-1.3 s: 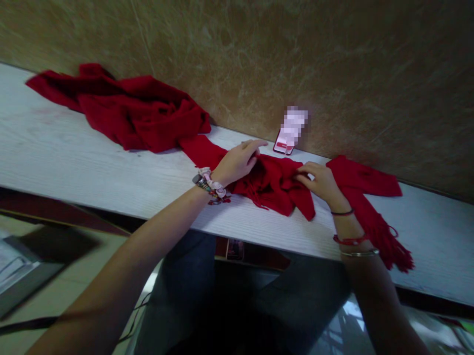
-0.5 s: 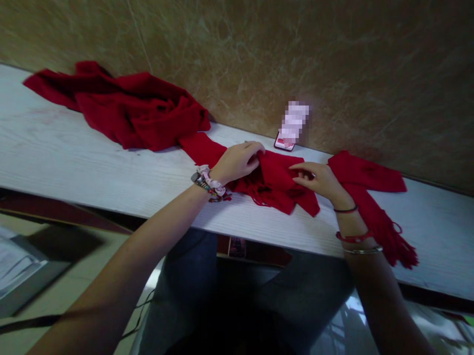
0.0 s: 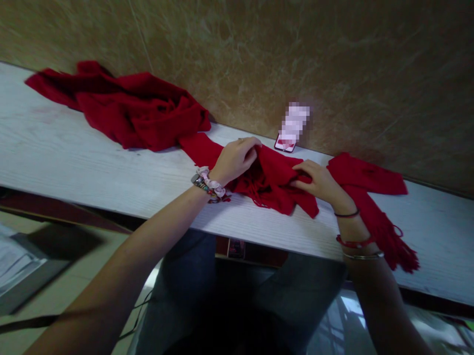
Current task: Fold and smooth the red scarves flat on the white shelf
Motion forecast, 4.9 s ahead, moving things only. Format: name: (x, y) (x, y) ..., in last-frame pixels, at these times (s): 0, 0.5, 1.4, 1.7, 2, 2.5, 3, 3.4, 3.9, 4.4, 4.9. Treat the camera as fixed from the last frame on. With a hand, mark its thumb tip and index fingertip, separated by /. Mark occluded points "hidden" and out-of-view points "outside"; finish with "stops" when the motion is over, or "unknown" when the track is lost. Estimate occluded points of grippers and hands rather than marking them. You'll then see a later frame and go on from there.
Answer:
left hand: (253, 151)/(262, 148) (248, 142)/(251, 139) (251, 148)/(260, 136) (251, 151)/(260, 140) (251, 151)/(260, 140) (251, 150)/(259, 139) (269, 163)/(275, 150) (267, 162)/(275, 149) (266, 160)/(274, 149) (265, 159)/(274, 148) (259, 146)/(261, 144)
right hand: (292, 179)/(291, 177) (327, 151)/(324, 154) (303, 167)/(302, 155) (302, 167)/(298, 167) (301, 168)/(297, 167) (302, 167)/(299, 166) (295, 174)/(289, 167) (295, 175)/(289, 170) (296, 175)/(290, 170) (296, 175)/(289, 170) (314, 158)/(309, 157)

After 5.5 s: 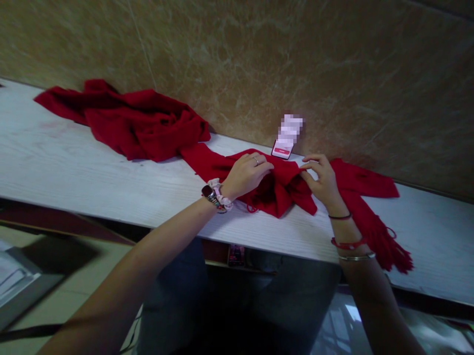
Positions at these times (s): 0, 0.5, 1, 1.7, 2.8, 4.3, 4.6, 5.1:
left hand: (268, 168)/(271, 168) (264, 168)/(268, 168) (263, 168)/(267, 167) (263, 168)/(266, 167) (263, 169)/(266, 168) (253, 158)/(261, 157) (271, 184)/(280, 180) (264, 170)/(277, 169)
right hand: (301, 171)/(297, 170) (293, 178)/(288, 169) (292, 179)/(287, 170) (291, 180)/(287, 171) (290, 181)/(287, 172) (300, 170)/(299, 167) (295, 174)/(292, 174) (296, 173)/(297, 174)

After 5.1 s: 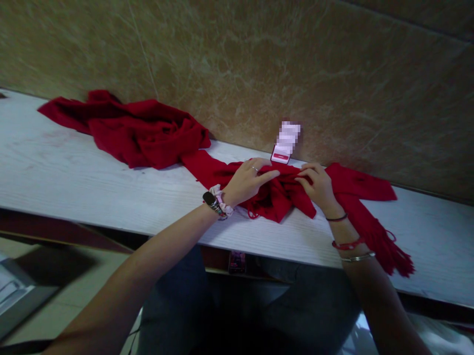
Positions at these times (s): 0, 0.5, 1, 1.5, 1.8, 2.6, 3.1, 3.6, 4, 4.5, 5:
red fringed scarf: (273, 191) (278, 191) (270, 186) (270, 188) (269, 187) (270, 187) (270, 187) (270, 187) (270, 187) (274, 189) (269, 172)
left hand: (265, 175)/(277, 175) (273, 185)/(276, 185) (254, 163)/(260, 167) (258, 169)/(264, 171) (257, 169)/(263, 171) (256, 168)/(262, 170) (256, 167)/(263, 169) (256, 167)/(263, 169) (256, 168)/(262, 169) (262, 182)/(272, 179) (241, 157)/(251, 155)

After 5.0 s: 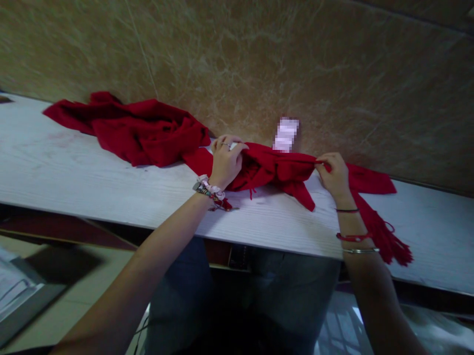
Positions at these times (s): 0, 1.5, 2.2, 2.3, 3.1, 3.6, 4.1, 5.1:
red fringed scarf: (268, 168) (272, 177) (274, 178) (272, 173) (270, 181) (273, 177) (269, 174) (271, 170)
left hand: (240, 153)/(250, 151) (254, 172)/(265, 174) (263, 173)/(263, 175) (256, 164)/(258, 167) (263, 183)/(262, 182) (262, 169)/(263, 169) (253, 166)/(260, 166) (249, 159)/(253, 159)
right hand: (314, 165)/(310, 166) (298, 179)/(288, 174) (292, 181)/(290, 184) (301, 172)/(299, 176) (279, 193)/(279, 191) (290, 175)/(291, 174) (287, 178)/(286, 181) (309, 166)/(305, 165)

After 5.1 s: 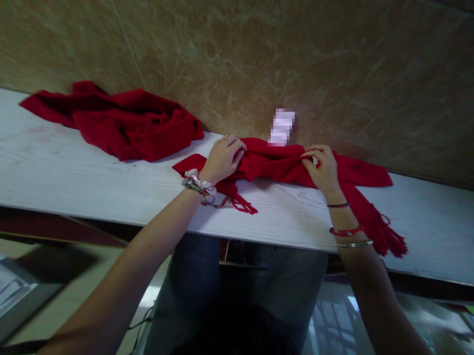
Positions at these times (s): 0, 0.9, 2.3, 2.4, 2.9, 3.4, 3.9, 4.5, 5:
red fringed scarf: (265, 164) (268, 168) (258, 164) (260, 160) (257, 171) (262, 174) (262, 171) (269, 172) (265, 171)
left hand: (243, 152)/(246, 152) (267, 184)/(275, 178) (240, 151)/(242, 138) (236, 146)/(237, 136) (229, 147)/(233, 138) (255, 174)/(259, 171) (248, 160)/(252, 160) (263, 184)/(268, 177) (238, 144)/(243, 146)
right hand: (304, 159)/(301, 158) (290, 170)/(288, 172) (276, 178)/(276, 180) (287, 168)/(285, 170) (296, 168)/(288, 164) (281, 180)/(274, 170) (295, 166)/(290, 167) (294, 172)/(285, 171) (302, 157)/(301, 160)

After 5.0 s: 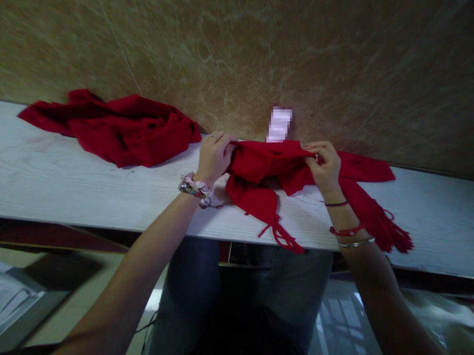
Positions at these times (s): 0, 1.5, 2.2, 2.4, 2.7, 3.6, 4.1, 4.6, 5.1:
red fringed scarf: (264, 172) (263, 178) (270, 178) stops
left hand: (235, 145)/(240, 146) (241, 154)/(243, 153) (250, 166)/(259, 164) (262, 180)/(268, 174) (263, 181)/(269, 169) (261, 175)/(267, 169) (248, 162)/(254, 163) (247, 166)/(258, 163) (260, 187)/(260, 183)
right hand: (301, 156)/(300, 158) (280, 175)/(276, 170) (293, 163)/(291, 162) (295, 163)/(287, 162) (282, 175)/(278, 174) (284, 176)/(281, 171) (284, 182)/(282, 182) (288, 176)/(280, 177) (286, 180)/(279, 179)

